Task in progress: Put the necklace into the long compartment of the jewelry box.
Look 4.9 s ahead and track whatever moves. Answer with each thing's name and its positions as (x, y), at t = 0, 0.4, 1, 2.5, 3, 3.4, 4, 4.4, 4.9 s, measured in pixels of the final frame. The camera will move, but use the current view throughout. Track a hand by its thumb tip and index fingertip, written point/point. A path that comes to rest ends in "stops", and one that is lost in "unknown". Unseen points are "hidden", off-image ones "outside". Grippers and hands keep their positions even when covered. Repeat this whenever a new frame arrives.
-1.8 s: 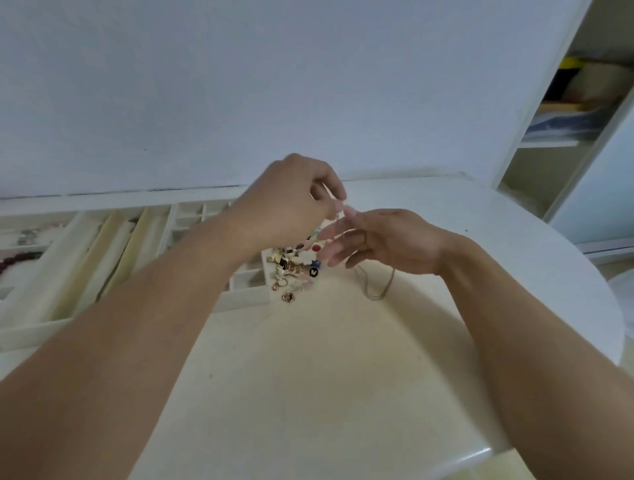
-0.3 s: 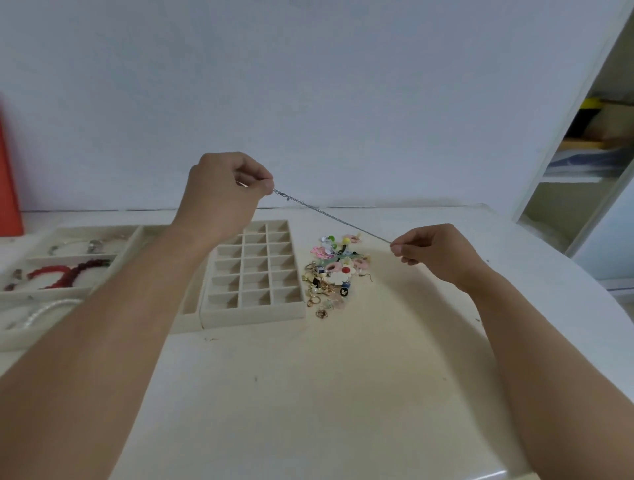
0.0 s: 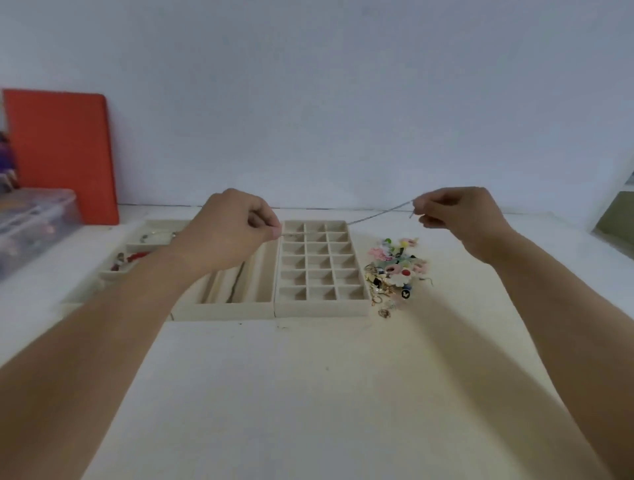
thin silver chain necklace: (352, 223) (283, 222) (264, 244) (264, 246) (264, 246) (263, 246) (265, 253) (263, 249) (269, 262)
left hand: (282, 232)/(280, 231) (254, 280)/(254, 290) (250, 297)/(243, 302) (250, 301)/(253, 295) (248, 302)/(249, 296) (248, 298)/(248, 297) (245, 301)/(249, 296) (250, 303)/(245, 304) (267, 261)/(259, 266)
right hand: (418, 202)/(417, 205) (310, 152)/(311, 153) (272, 206)/(270, 200) (281, 223)/(278, 218) (282, 221)/(278, 218) (279, 222)/(279, 217) (279, 223)/(277, 219) (281, 222)/(277, 220) (328, 201)/(328, 197)

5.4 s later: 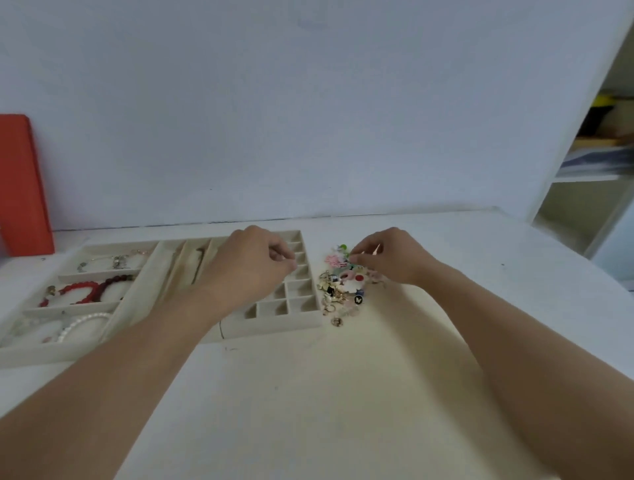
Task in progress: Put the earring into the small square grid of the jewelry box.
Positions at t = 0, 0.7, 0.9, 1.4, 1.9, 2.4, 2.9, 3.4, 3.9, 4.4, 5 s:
white flower earring with red center and blue bead: (359, 278) (362, 277) (363, 276) (363, 253) (359, 245) (359, 248) (343, 240) (251, 218) (225, 221) stops
white flower earring with red center and blue bead: (344, 280) (345, 267) (345, 263) (345, 253) (343, 246) (345, 254) (282, 235) (224, 217) (213, 241) (222, 242) (224, 240)
left hand: (296, 261)/(297, 261) (353, 289)/(357, 278) (351, 272)/(356, 281) (343, 241)/(351, 239) (336, 240)/(358, 245) (357, 239)/(357, 244) (334, 236)/(339, 238) (218, 209)/(226, 203) (220, 213)/(220, 220) (222, 213)/(223, 220) (223, 213)/(225, 221)
right hand: (352, 258)/(353, 260) (372, 281)/(352, 277) (370, 276)/(355, 274) (375, 248)/(369, 257) (365, 242)/(360, 242) (357, 249)/(366, 237) (340, 245)/(345, 239) (252, 216)/(250, 212) (233, 226)/(234, 217) (239, 231)/(239, 227) (246, 232)/(239, 231)

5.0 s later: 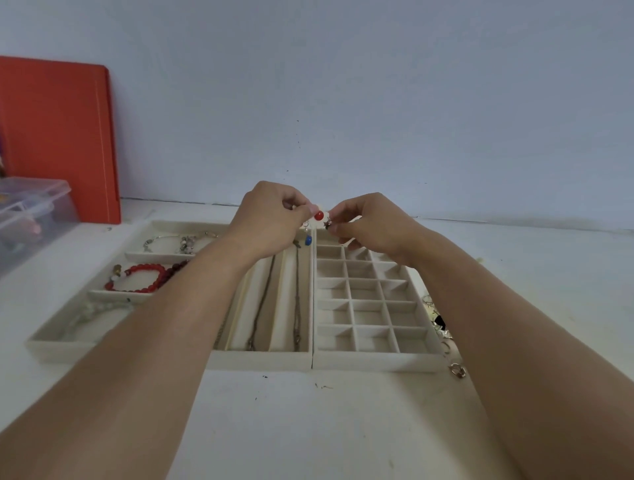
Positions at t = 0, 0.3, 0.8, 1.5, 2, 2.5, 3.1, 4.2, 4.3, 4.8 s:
white flower earring with red center and blue bead: (319, 216) (314, 215) (322, 224) (327, 241) (325, 241) (328, 243) (328, 243) hidden hidden hidden
white flower earring with red center and blue bead: (307, 236) (300, 236) (306, 242) (302, 232) (305, 235) (301, 241) (328, 204) (327, 237) stops
left hand: (313, 204)/(314, 213) (308, 202)/(309, 214) (305, 212)/(309, 219) (300, 213)/(307, 213) (299, 214)/(307, 213) (299, 219)/(308, 218) (321, 207)/(319, 200) (315, 246)/(309, 243) (315, 249)/(309, 243) (316, 252)/(309, 245)
right hand: (334, 230)/(327, 228) (335, 221)/(325, 223) (328, 219)/(327, 224) (323, 234)/(326, 236) (328, 235)/(323, 240) (330, 232)/(324, 233) (331, 215)/(328, 221) (337, 226)/(332, 229) (338, 230)/(332, 233) (330, 232)/(330, 231)

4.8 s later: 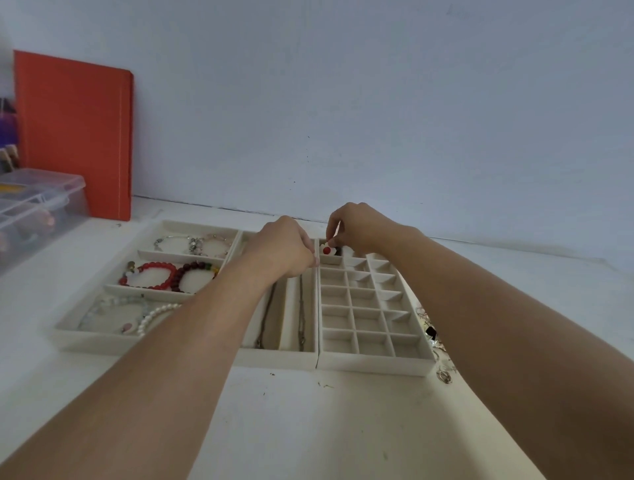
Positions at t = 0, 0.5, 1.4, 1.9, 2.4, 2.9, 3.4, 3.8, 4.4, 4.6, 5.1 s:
white flower earring with red center and blue bead: (327, 250) (329, 269) stops
pink ring earring with cream charm: hidden hidden hidden hidden hidden (454, 323) (454, 323) (456, 319) (454, 311) (440, 282) (420, 268)
left hand: (320, 260)/(314, 253) (296, 244)/(298, 241) (212, 254)/(213, 250) (200, 272)/(201, 269) (259, 261)/(253, 254) (379, 275)/(374, 265) (399, 286)/(395, 274) (412, 289)/(407, 279) (418, 291)/(416, 284) (423, 264)/(423, 279) (420, 268)/(412, 265)
right hand: (332, 242)/(332, 241) (327, 243)/(328, 248) (311, 263)/(317, 251) (310, 284)/(315, 270) (349, 257)/(350, 254) (440, 301)/(435, 293) (455, 345)/(442, 323) (465, 306)/(450, 314) (446, 302)/(446, 314) (441, 278)/(443, 282) (473, 326)/(460, 315)

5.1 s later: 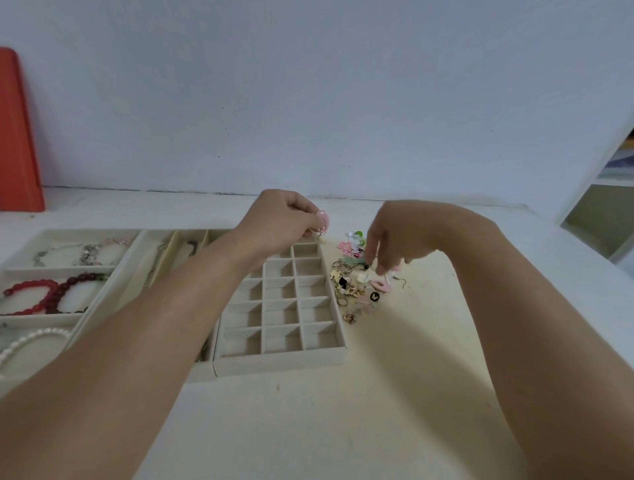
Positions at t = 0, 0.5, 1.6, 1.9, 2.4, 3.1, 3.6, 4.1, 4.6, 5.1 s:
pink ring earring with cream charm: (321, 222) (313, 239) (283, 207) (269, 218) (249, 224) (245, 227) (243, 229) (245, 222) (251, 203) (256, 199)
pink ring earring with cream charm: (380, 285) (377, 285) (290, 200) (283, 197) (253, 193) (265, 239) (267, 240) (279, 238) stops
left hand: (324, 223)/(319, 221) (304, 229)/(325, 233) (304, 199)/(295, 212) (298, 197)/(295, 204) (275, 196)/(268, 212) (250, 210)/(254, 215) (251, 208)/(254, 212) (243, 209)/(256, 210) (258, 195)/(249, 191) (262, 194)/(251, 197)
right hand: (378, 271)/(367, 263) (395, 286)/(385, 282) (305, 213)/(313, 202) (291, 220)/(292, 210) (276, 195)/(275, 200) (267, 239)/(276, 241) (273, 242)/(275, 237) (287, 234)/(279, 235) (251, 210)/(257, 208) (266, 206)/(262, 204)

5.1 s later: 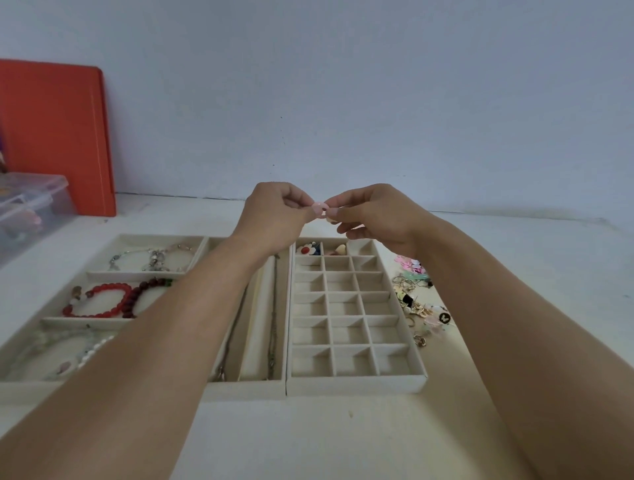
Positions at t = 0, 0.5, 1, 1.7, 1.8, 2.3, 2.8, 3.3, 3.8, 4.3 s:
pink ring earring with cream charm: (321, 210) (331, 245) (331, 248) (333, 248) (334, 248) (333, 249) (333, 250) (335, 250) (332, 249) (331, 220)
left hand: (326, 205)/(315, 208) (312, 232)/(319, 232) (313, 238)/(322, 240) (307, 249)/(333, 251) (307, 248)/(332, 249) (308, 250)/(334, 249) (312, 252)/(334, 248) (312, 241)/(325, 241) (310, 242)/(321, 245) (330, 213)/(327, 221)
right hand: (330, 217)/(324, 215) (330, 239)/(331, 244) (328, 246)/(331, 246) (339, 249)/(332, 242) (337, 248)/(335, 240) (336, 246)/(334, 243) (345, 247)/(334, 246) (336, 246)/(327, 253) (336, 248)/(333, 250) (331, 212)/(333, 217)

